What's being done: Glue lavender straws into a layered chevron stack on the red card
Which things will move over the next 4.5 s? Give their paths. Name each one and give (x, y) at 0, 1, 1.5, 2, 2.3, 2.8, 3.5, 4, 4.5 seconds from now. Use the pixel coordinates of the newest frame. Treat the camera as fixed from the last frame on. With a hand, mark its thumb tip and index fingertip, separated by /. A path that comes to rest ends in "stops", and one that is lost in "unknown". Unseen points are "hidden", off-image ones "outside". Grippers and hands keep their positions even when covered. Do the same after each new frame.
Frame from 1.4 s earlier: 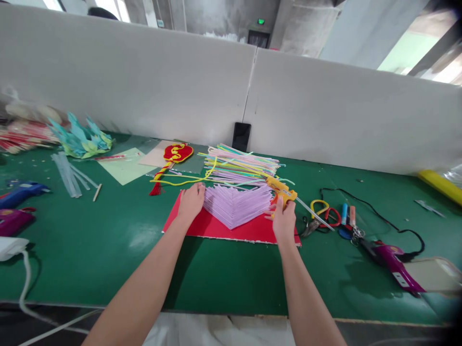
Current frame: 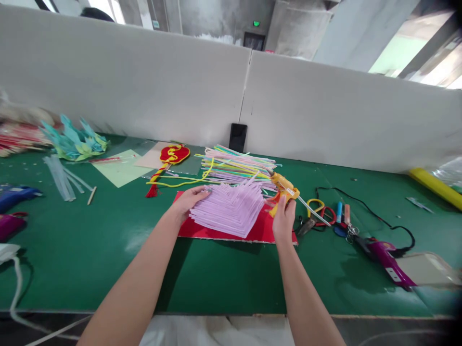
lavender chevron straw stack: (232, 210) (236, 211) (230, 199) (234, 200) (238, 198) (236, 199) (235, 208) (231, 204) (230, 206)
yellow hot glue gun: (284, 188) (278, 193) (276, 193) (272, 194) (276, 193) (281, 190) (264, 188) (266, 186) (271, 186)
left hand: (214, 193)/(212, 190) (218, 195)/(224, 202) (228, 198)/(227, 195) (220, 186)/(228, 192) (230, 208)/(229, 199) (218, 213)/(216, 215) (243, 183)/(242, 188) (236, 187)/(232, 188) (235, 188)/(230, 192)
right hand: (284, 196)/(281, 202) (281, 199)/(271, 200) (279, 199)/(269, 197) (275, 199)/(266, 200) (279, 200)/(270, 199) (285, 195)/(274, 194) (266, 192)/(260, 191) (268, 189)/(262, 191) (270, 190)/(266, 189)

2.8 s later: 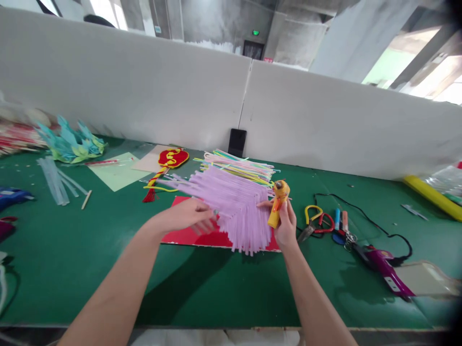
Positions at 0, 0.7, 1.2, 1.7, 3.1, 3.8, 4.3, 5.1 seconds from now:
lavender chevron straw stack: (235, 205) (234, 215) (229, 210) (228, 212) (226, 211) (227, 212) (226, 212) (224, 208)
yellow hot glue gun: (279, 197) (262, 194) (264, 192) (269, 192) stops
left hand: (216, 219)/(213, 222) (241, 189)/(240, 194) (234, 192)/(230, 194) (234, 193)/(228, 198) (232, 197)/(242, 185) (232, 198)/(242, 185) (232, 198)/(243, 184) (231, 195)/(240, 182)
right hand: (283, 201)/(272, 200) (265, 198)/(259, 197) (266, 196)/(260, 197) (268, 197)/(264, 194) (261, 203)/(269, 206) (263, 205)/(268, 208) stops

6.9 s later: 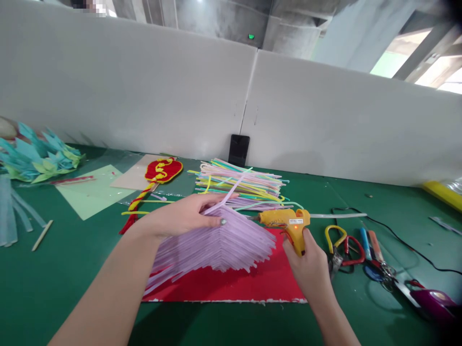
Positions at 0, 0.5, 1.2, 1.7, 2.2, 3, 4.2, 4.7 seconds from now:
lavender chevron straw stack: (217, 244) (215, 243) (209, 238) (205, 237) (208, 240) (203, 237) (197, 233) (196, 232)
left hand: (227, 220)/(235, 199) (226, 218)/(234, 196) (217, 213)/(226, 189) (212, 211)/(221, 191) (219, 214)/(227, 191) (212, 212)/(220, 187) (204, 208)/(213, 184) (202, 207)/(212, 183)

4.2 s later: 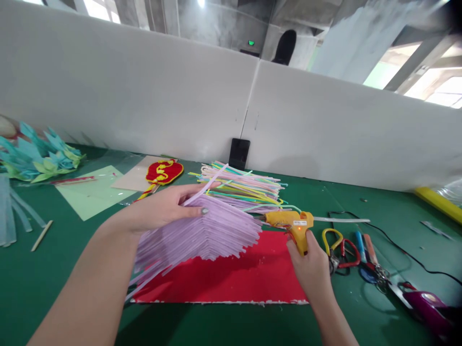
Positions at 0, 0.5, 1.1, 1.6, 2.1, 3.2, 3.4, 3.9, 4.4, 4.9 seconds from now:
lavender chevron straw stack: (202, 234) (201, 233) (203, 238) (214, 257) (238, 260) (232, 224) (232, 224) (230, 220) stops
yellow hot glue gun: (295, 225) (295, 224) (282, 228) (296, 239) stops
left hand: (209, 210)/(217, 186) (208, 209)/(216, 185) (210, 212)/(219, 188) (222, 233)/(234, 203) (242, 241)/(252, 214) (230, 203)/(227, 205) (229, 202)/(226, 204) (226, 198)/(225, 196) (221, 193)/(221, 189) (222, 195)/(221, 192)
right hand: (291, 239)/(298, 246) (292, 238)/(299, 245) (275, 238)/(286, 235) (272, 194)/(266, 185) (267, 210)/(261, 211) (275, 204)/(273, 207) (274, 205)/(273, 208) (280, 199)/(274, 205) (281, 199)/(275, 202) (272, 208)/(268, 194)

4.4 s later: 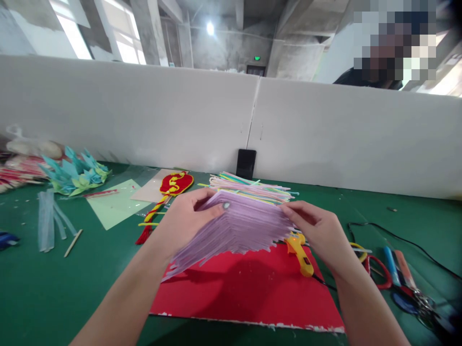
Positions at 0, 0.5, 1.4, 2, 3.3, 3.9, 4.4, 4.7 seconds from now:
lavender chevron straw stack: (230, 228) (230, 230) (230, 236) (250, 260) (252, 263) (250, 259) (250, 262) (244, 255)
left hand: (224, 205)/(224, 200) (224, 206)/(224, 203) (228, 211)/(228, 209) (251, 238)/(248, 236) (253, 228)/(253, 235) (252, 230)/(255, 234) (250, 224)/(251, 229) (246, 220)/(248, 223)
right hand: (284, 210)/(280, 213) (275, 220)/(271, 204) (280, 216)/(273, 212) (259, 229)/(257, 231) (264, 226)/(261, 230) (263, 227)/(260, 231) (267, 230)/(262, 226) (260, 241)/(265, 248)

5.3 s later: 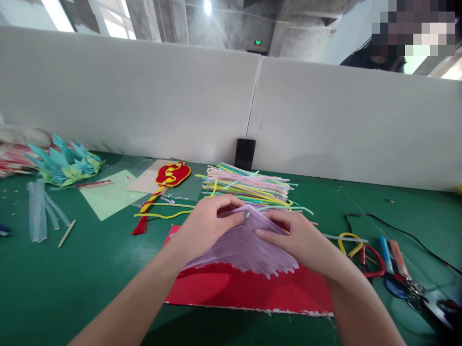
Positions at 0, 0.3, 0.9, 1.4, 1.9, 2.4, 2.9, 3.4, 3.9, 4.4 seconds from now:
left hand: (247, 212)/(249, 213) (249, 214)/(250, 217) (250, 221)/(251, 225) (251, 221)/(250, 227) (250, 222)/(251, 227) (252, 222)/(251, 228) (251, 222)/(251, 230) (251, 223)/(252, 229) (252, 222)/(251, 228) (248, 220)/(247, 227)
right hand: (258, 231)/(262, 239) (264, 213)/(260, 214) (261, 217)/(258, 220) (261, 216)/(259, 219) (260, 216)/(258, 221) (259, 218)/(259, 223) (261, 218)/(260, 223) (259, 217)/(259, 222) (260, 218)/(258, 223) (265, 213)/(263, 217)

